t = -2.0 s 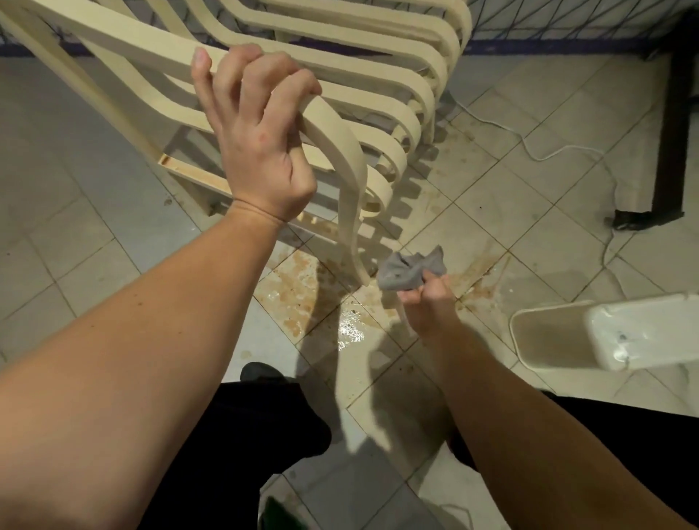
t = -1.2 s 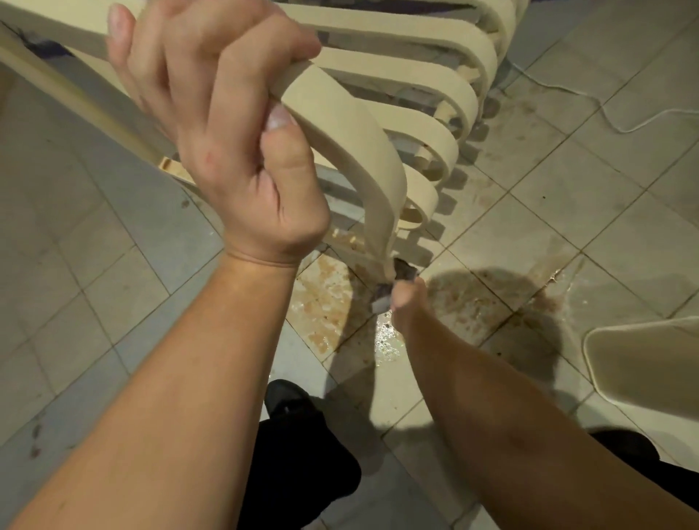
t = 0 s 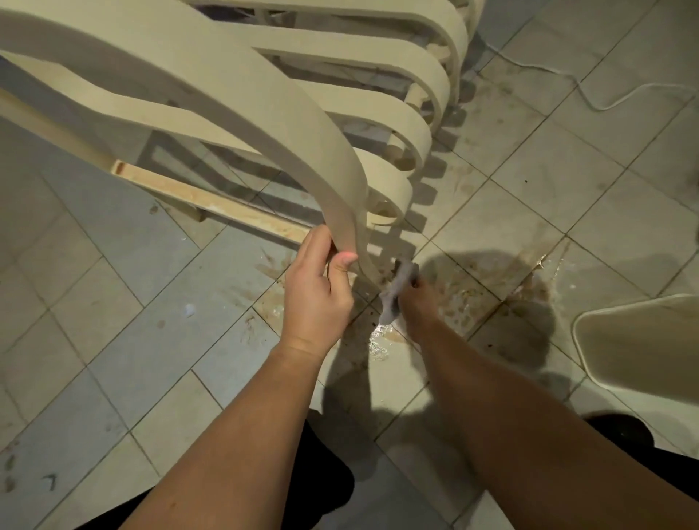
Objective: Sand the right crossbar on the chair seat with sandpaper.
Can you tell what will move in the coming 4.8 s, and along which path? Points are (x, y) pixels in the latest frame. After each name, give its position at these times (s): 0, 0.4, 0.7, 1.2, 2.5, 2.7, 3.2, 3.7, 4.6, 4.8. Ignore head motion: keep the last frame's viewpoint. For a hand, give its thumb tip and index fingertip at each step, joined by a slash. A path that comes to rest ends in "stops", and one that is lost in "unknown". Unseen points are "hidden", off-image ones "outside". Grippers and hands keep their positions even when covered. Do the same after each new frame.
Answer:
gray sandpaper sheet: (396, 290) (375, 265) (353, 257) (118, 32) hidden outside (648, 174) outside (263, 240) (262, 284)
cream slatted armchair: (284, 98) (284, 98) (284, 98) (284, 98) outside outside (372, 19) stops
left hand: (342, 248)/(349, 233) (340, 252)/(346, 251) (295, 227)/(295, 197) outside outside outside outside outside (154, 226)/(174, 196) (141, 233)/(168, 199)
right hand: (397, 281)/(393, 279) (380, 276)/(368, 274) (362, 256)/(348, 248) (184, 140)/outside unknown

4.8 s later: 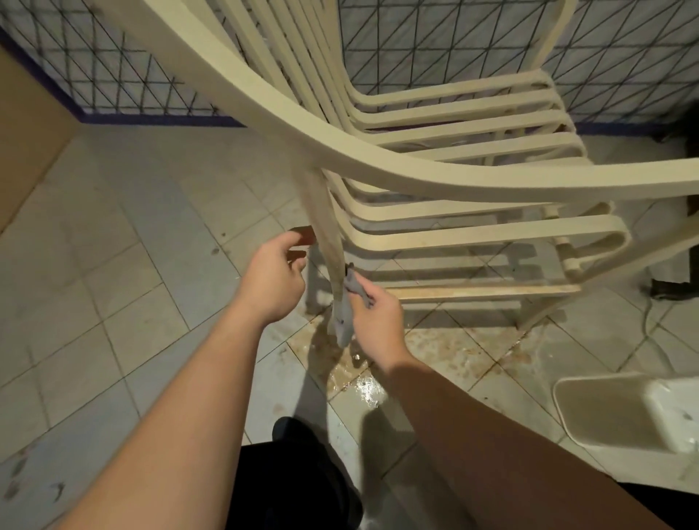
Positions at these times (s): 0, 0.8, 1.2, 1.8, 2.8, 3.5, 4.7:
gray sandpaper sheet: (348, 304) (295, 197) (308, 137) (294, 182) (382, 281) (356, 284) (332, 264)
left hand: (295, 259)/(314, 242) (284, 242)/(312, 214) (278, 237)/(310, 209) (277, 242)/(311, 212) (323, 232)/(320, 218) (322, 230)/(318, 218) (310, 193)/(313, 221)
right hand: (350, 296)/(350, 271) (310, 209)/(299, 165) (320, 168)/(314, 114) (308, 217)/(276, 173) (395, 291)/(379, 271) (373, 296)/(352, 277) (325, 271)/(344, 249)

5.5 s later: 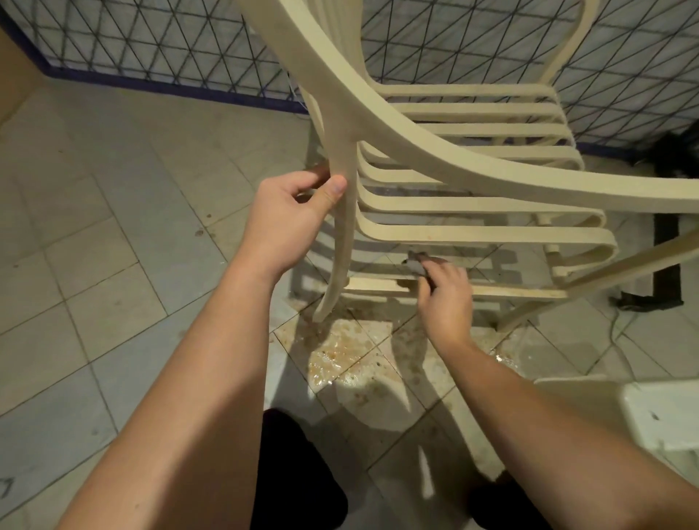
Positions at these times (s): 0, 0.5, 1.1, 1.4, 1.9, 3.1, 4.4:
gray sandpaper sheet: (417, 264) (363, 296) (367, 287) (434, 306) (495, 284) (491, 298) (574, 336)
left hand: (344, 174)/(349, 193) (349, 173)/(358, 190) (348, 175)/(328, 214) (345, 290)/(330, 309) (388, 329)/(392, 281) stops
right hand: (426, 282)/(423, 264) (378, 314)/(352, 293) (381, 305)/(355, 287) (451, 327)/(433, 304) (502, 293)/(492, 282) (516, 316)/(495, 290) (586, 339)/(590, 334)

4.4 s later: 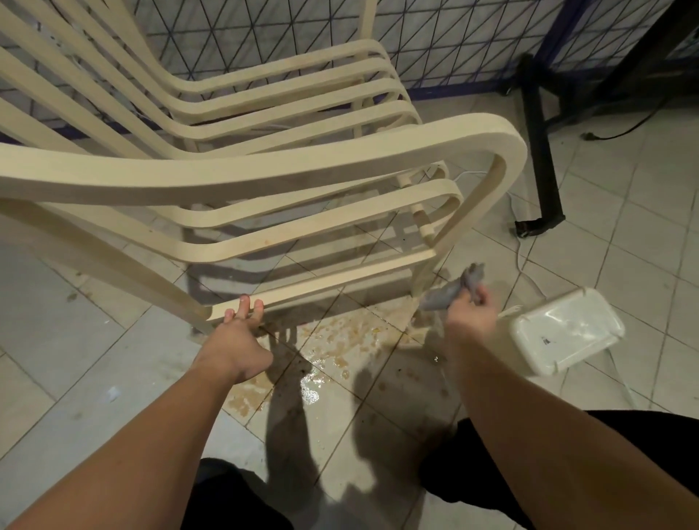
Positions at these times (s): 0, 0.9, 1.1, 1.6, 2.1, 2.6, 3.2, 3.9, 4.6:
gray sandpaper sheet: (453, 291) (470, 290) (473, 290) (451, 277) (309, 313) (307, 291) (210, 364) (198, 341) outside
left hand: (255, 356)/(260, 298) (254, 354)/(260, 297) (253, 354)/(260, 298) (253, 357)/(261, 299) (242, 356)/(260, 296) (148, 343)/(161, 303) (118, 350)/(143, 312) (97, 343)/(114, 321) outside

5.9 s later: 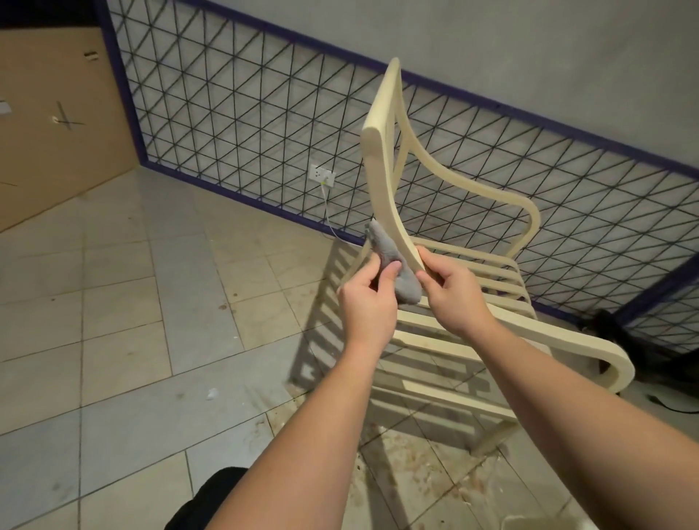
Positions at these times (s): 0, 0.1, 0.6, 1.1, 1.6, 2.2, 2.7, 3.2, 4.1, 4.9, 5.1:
gray sandpaper sheet: (394, 266) (394, 269) (391, 299) (336, 414) (339, 378) (333, 395) (351, 380) (349, 381) (498, 405) (507, 429) (489, 413)
left hand: (391, 267)/(393, 259) (396, 272)/(397, 284) (387, 293)/(390, 304) (328, 408)/(334, 413) (332, 384)/(334, 373) (356, 396)/(341, 402) (360, 391)/(356, 379) (352, 397)/(346, 384) (364, 386)/(350, 372) (360, 346)/(357, 342) (357, 345)/(355, 345)
right hand: (418, 275)/(408, 246) (420, 274)/(409, 246) (423, 265)/(412, 243) (402, 379)/(390, 361) (387, 377)/(385, 379) (403, 385)/(386, 374) (398, 380)/(388, 375) (429, 420)/(426, 382) (497, 409)/(498, 397) (516, 434)/(524, 432) (499, 407)/(499, 416)

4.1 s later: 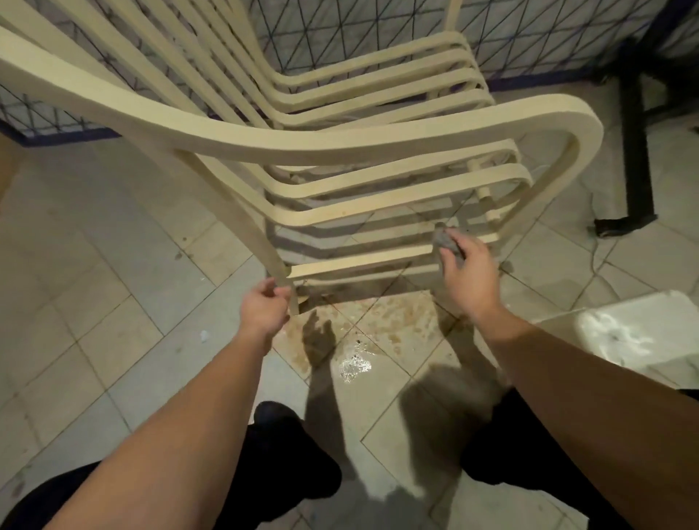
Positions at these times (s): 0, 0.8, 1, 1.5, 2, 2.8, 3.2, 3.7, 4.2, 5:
gray sandpaper sheet: (447, 244) (470, 262) (452, 252) (339, 276) (536, 230) (289, 136) (142, 128) (416, 203) (442, 355) (617, 312)
left hand: (289, 289)/(276, 279) (262, 251)/(261, 248) (261, 252)/(260, 252) (258, 255)/(255, 259) (253, 246)/(244, 233) outside outside (205, 208)/(190, 190) (405, 328)/(406, 337) (578, 288)/(575, 285)
right hand: (445, 250)/(447, 234) (479, 265)/(492, 257) (458, 242)/(466, 249) (347, 276)/(343, 280) (531, 233)/(539, 226) (314, 155)/(291, 118) (185, 165)/(130, 106) (430, 214)/(398, 185) (445, 325)/(444, 326) (657, 307)/(667, 317)

